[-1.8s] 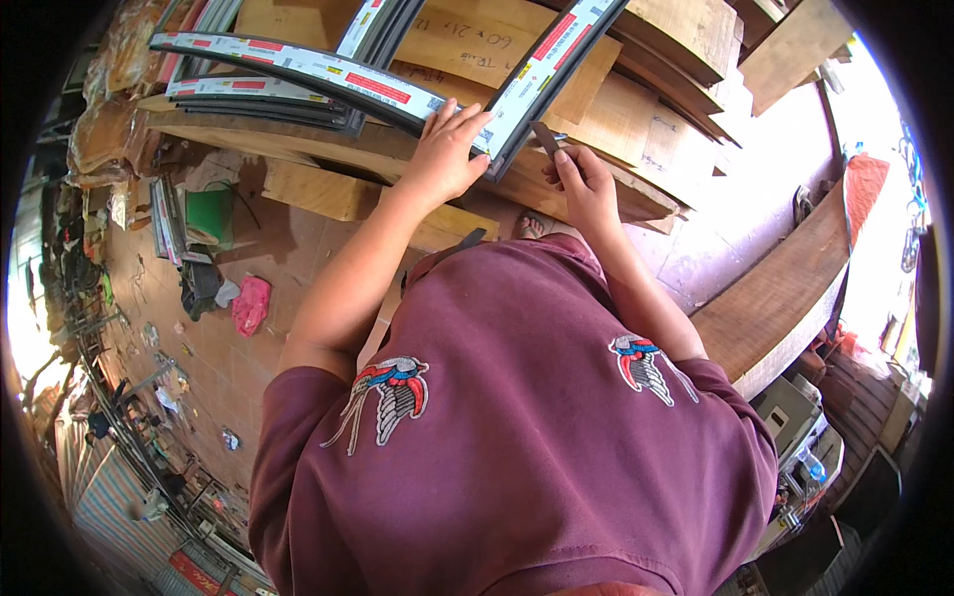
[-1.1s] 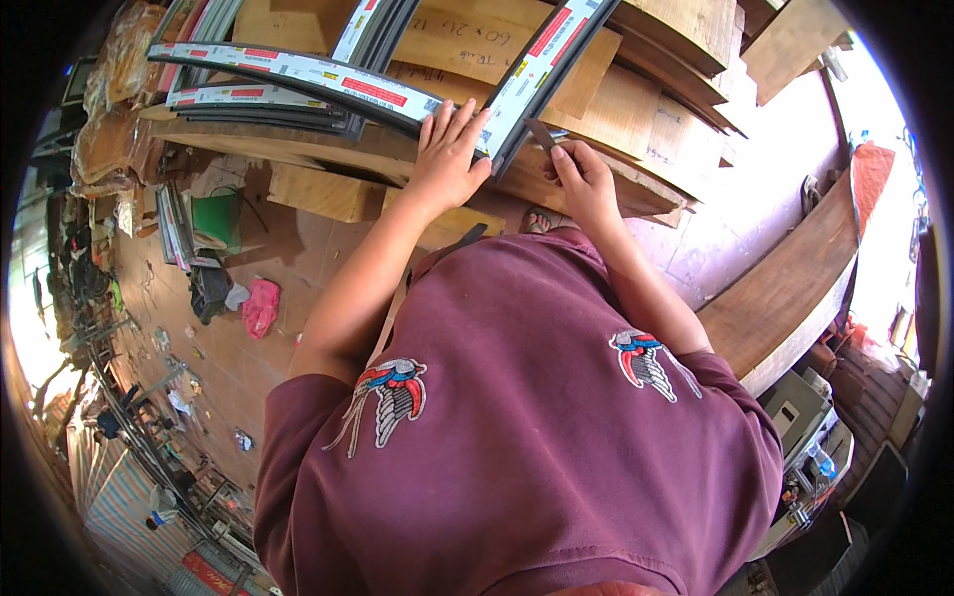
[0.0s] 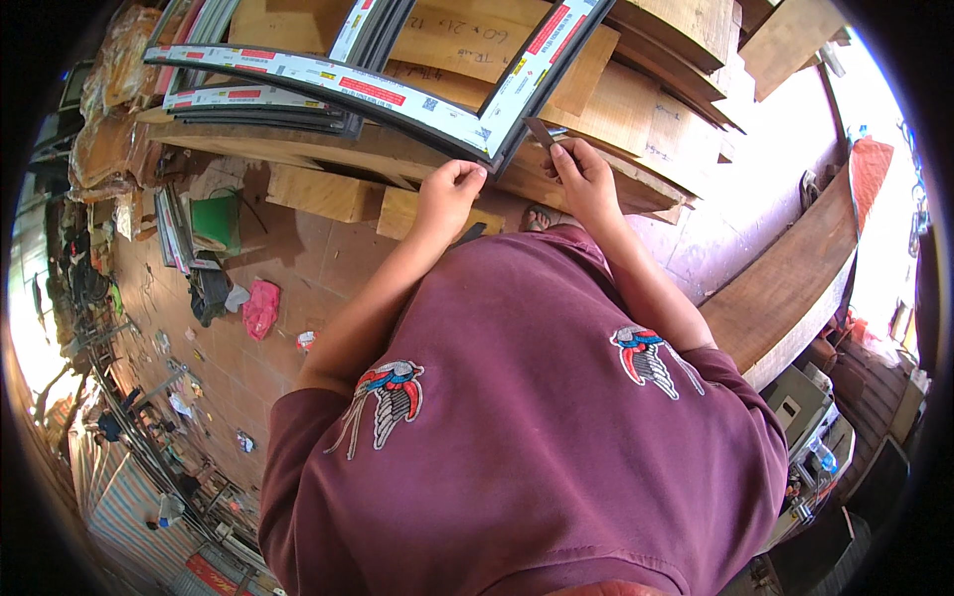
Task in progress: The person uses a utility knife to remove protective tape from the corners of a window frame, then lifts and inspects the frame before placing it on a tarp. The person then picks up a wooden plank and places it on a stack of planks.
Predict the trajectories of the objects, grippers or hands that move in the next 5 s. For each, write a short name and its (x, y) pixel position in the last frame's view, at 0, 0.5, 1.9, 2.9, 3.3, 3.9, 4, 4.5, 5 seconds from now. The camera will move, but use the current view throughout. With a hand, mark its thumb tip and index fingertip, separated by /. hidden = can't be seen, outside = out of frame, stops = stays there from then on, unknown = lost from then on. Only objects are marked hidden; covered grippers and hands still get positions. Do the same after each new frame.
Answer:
utility knife blade: (541, 134) (541, 137) (548, 143) (543, 137) (550, 140) (546, 136) (546, 136) (569, 198) (561, 213)
piece of white protective tape: (504, 116) (504, 116) (501, 126) (499, 115) (499, 120) (501, 119) (501, 119) (500, 113) (483, 130)
left hand: (480, 170)/(482, 174) (489, 161)/(489, 168) (488, 141)/(481, 131) (487, 157)/(486, 153) (482, 117)/(477, 107) (490, 152)/(486, 143) (492, 154)/(488, 143) (485, 144)/(485, 139) (478, 126)/(471, 112)
right hand: (554, 150)/(551, 156) (555, 152)/(552, 161) (562, 159)/(557, 169) (558, 152)/(553, 155) (564, 158)/(560, 163) (560, 153)/(556, 158) (561, 152)/(556, 157) (576, 208)/(581, 212) (572, 224)/(577, 229)

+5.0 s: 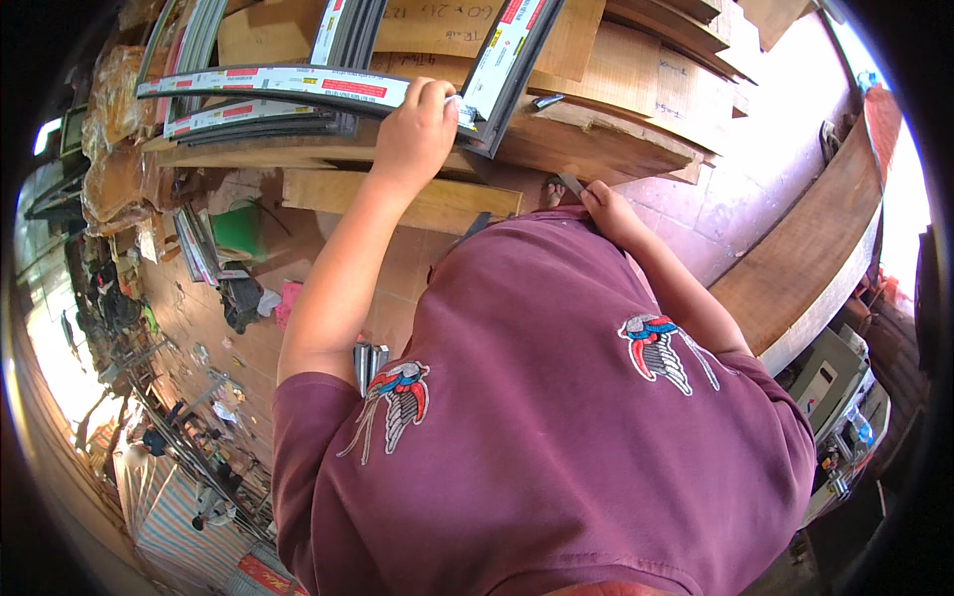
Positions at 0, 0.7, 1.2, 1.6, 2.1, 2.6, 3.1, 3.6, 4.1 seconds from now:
utility knife blade: (571, 183) (574, 93) (484, 39) (488, 37) (494, 41) (488, 44) (493, 59) (493, 74) (485, 77)
piece of white protective tape: (468, 110) (481, 92) (483, 80) (487, 72) (490, 74) (486, 77) (484, 82) (481, 89) (480, 90)
left hand: (461, 106)/(452, 94) (473, 113)/(465, 108) (470, 104)/(468, 99) (481, 124)/(468, 116) (492, 85)/(467, 105) (471, 91)/(478, 101) (459, 87)/(472, 101) (474, 86)/(478, 95) (470, 84)/(479, 91)
right hand: (583, 193)/(590, 198) (581, 110)/(585, 112) (506, 52)/(516, 50) (510, 53)/(522, 51) (512, 53)/(521, 49) (508, 55)/(517, 49) (510, 64)/(521, 61) (507, 80)/(505, 66) (503, 87)/(489, 74)

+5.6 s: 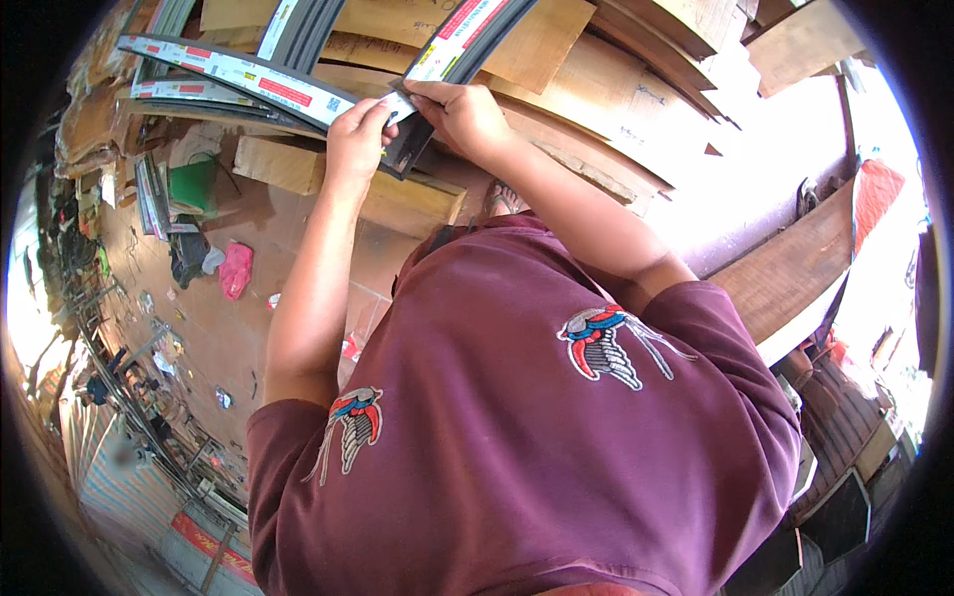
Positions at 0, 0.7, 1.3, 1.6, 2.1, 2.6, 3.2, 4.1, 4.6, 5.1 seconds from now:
utility knife blade: (402, 88) (400, 90) (398, 85) (395, 87) (399, 87) (399, 88) (405, 97) (426, 78) (495, 97) (518, 97)
piece of white protective tape: (398, 106) (396, 108) (396, 107) (401, 107) (397, 108) (396, 107) (400, 114) (360, 108) (320, 153) (401, 92)
left hand: (385, 103)/(397, 105) (387, 102)/(399, 109) (387, 105)/(397, 107) (386, 103)/(395, 108) (382, 104)/(393, 110) (381, 103)/(392, 109) (385, 109)/(395, 115) (344, 112)/(365, 117) (367, 172)/(341, 153) (430, 142)/(395, 92)
right hand: (417, 101)/(410, 86) (421, 102)/(413, 85) (412, 98)/(404, 85) (404, 93)/(398, 82) (416, 99)/(406, 87) (417, 102)/(408, 88) (421, 109)/(411, 93) (443, 94)/(433, 73) (506, 110)/(500, 105) (525, 109)/(518, 106)

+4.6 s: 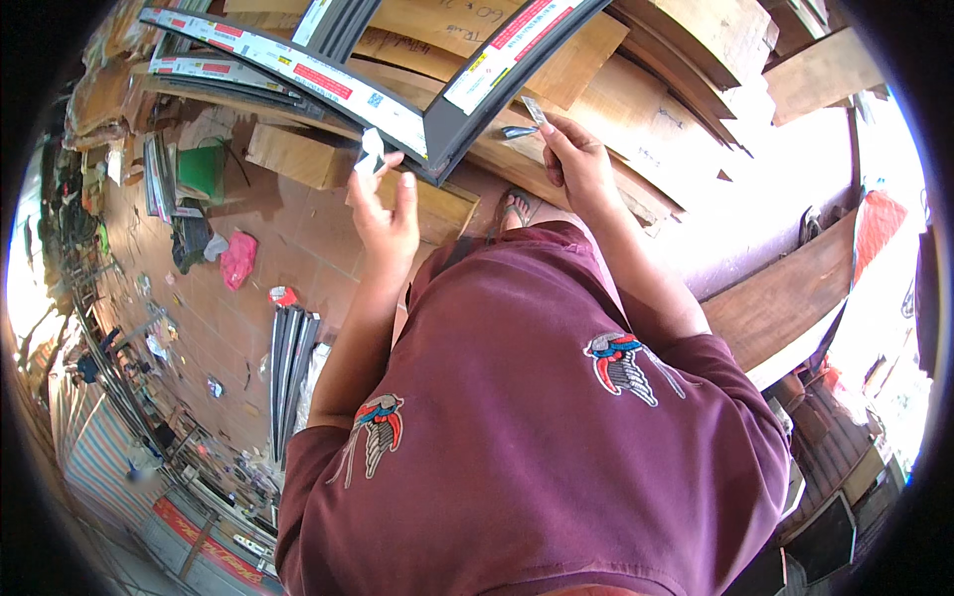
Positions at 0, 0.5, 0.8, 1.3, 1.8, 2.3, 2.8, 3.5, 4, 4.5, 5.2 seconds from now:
utility knife blade: (535, 112) (558, 114) (556, 116) (539, 110) (527, 110) (618, 204) (649, 184) (597, 160) (529, 134) stops
piece of white protective tape: (371, 150) (462, 98) (467, 100) (416, 217) (387, 208) (524, 181) (534, 170) stops
left hand: (405, 174)/(379, 151) (467, 149)/(439, 95) (466, 151)/(445, 93) (422, 218)/(414, 216) (416, 193)/(406, 198) (538, 180)/(543, 185) (542, 161)/(544, 172) (437, 166)/(436, 171) (427, 150)/(419, 110) (423, 148)/(423, 110) (417, 141)/(418, 111)
right hand: (546, 127)/(539, 120) (565, 127)/(556, 123) (561, 130)/(554, 123) (544, 121)/(536, 118) (530, 129)/(529, 119) (617, 220)/(617, 207) (648, 204)/(650, 193) (597, 182)/(601, 168) (533, 154)/(538, 136) stops

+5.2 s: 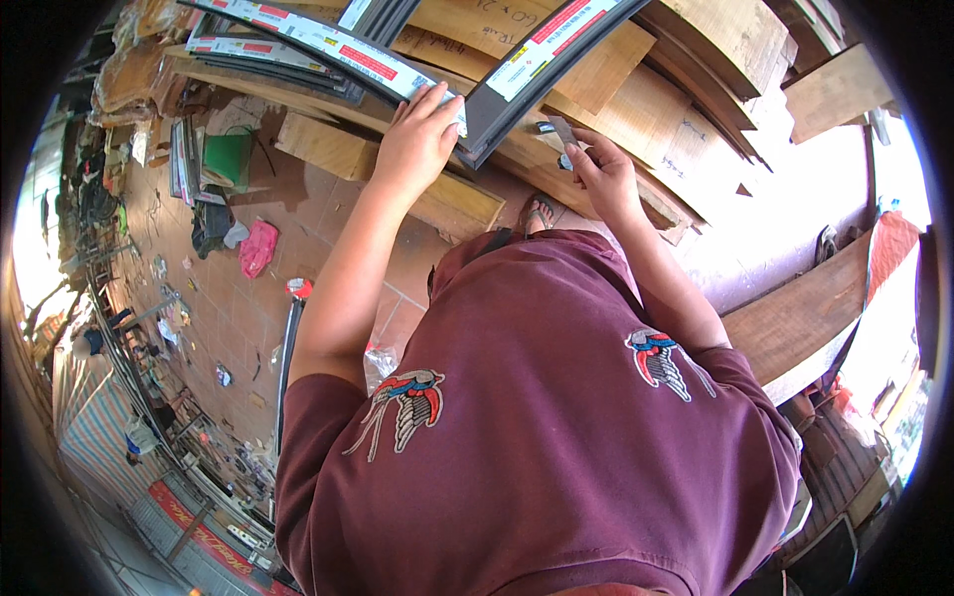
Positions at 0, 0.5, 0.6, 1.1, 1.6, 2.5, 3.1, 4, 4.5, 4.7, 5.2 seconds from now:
utility knife blade: (565, 133) (557, 129) (554, 130) (566, 139) (555, 135) (523, 135) (532, 150) (451, 141) (440, 112) (453, 109) (453, 106)
piece of white protective tape: (456, 116) (456, 116) (456, 116) (456, 116) (455, 106) (457, 106) (450, 99) (449, 95) (444, 95) (449, 94) (454, 90)
left hand: (455, 127)/(459, 99) (461, 146)/(456, 141) (459, 140)/(456, 133) (367, 80)/(356, 82) (459, 128)/(453, 121) (464, 110)/(447, 99) (453, 103)/(440, 105) (463, 85)/(453, 91) (458, 80)/(449, 86) (456, 81)/(448, 85) (445, 86)/(443, 77)
right hand: (568, 149)/(570, 136) (563, 146)/(564, 132) (560, 148)/(561, 134) (570, 156)/(571, 141) (560, 152)/(563, 135) (523, 155)/(530, 139) (534, 167)/(545, 153) (436, 154)/(439, 149) (429, 122)/(426, 124) (447, 110)/(443, 113) (453, 106)/(436, 113)

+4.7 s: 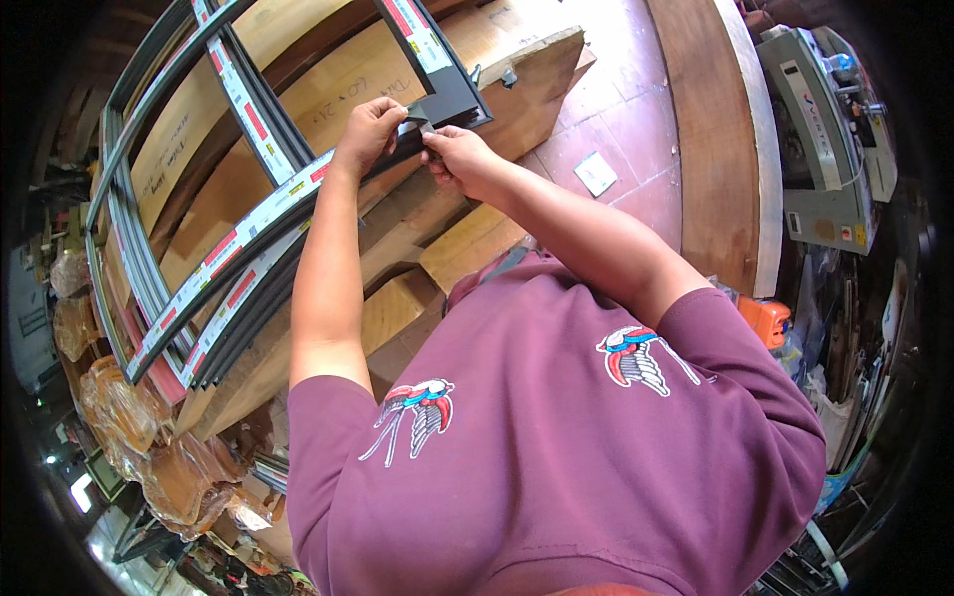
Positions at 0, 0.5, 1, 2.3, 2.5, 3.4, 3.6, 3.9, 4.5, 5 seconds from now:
utility knife blade: (426, 130) (423, 127) (425, 126) (429, 124) (423, 118) (550, 138) (578, 146) (583, 143) (605, 159) (629, 68)
piece of white protective tape: (414, 116) (411, 117) (411, 117) (415, 116) (408, 114) (436, 112) (455, 114) (466, 125) (502, 233) hidden
left hand: (404, 112)/(404, 121) (402, 126)/(390, 131) (400, 130)/(394, 135) (403, 129)/(400, 135) (398, 129)/(395, 135) (436, 132)/(426, 131) (450, 130)/(438, 128) (461, 145)/(447, 139) (500, 242)/(493, 242) (526, 248)/(509, 244)
right hand: (424, 135)/(423, 141) (423, 128)/(420, 146) (423, 125)/(421, 144) (429, 122)/(428, 139) (424, 118)/(424, 136) (557, 149)/(550, 167) (585, 163)/(577, 179) (591, 159)/(582, 176) (613, 174)/(604, 191) (640, 78)/(630, 87)

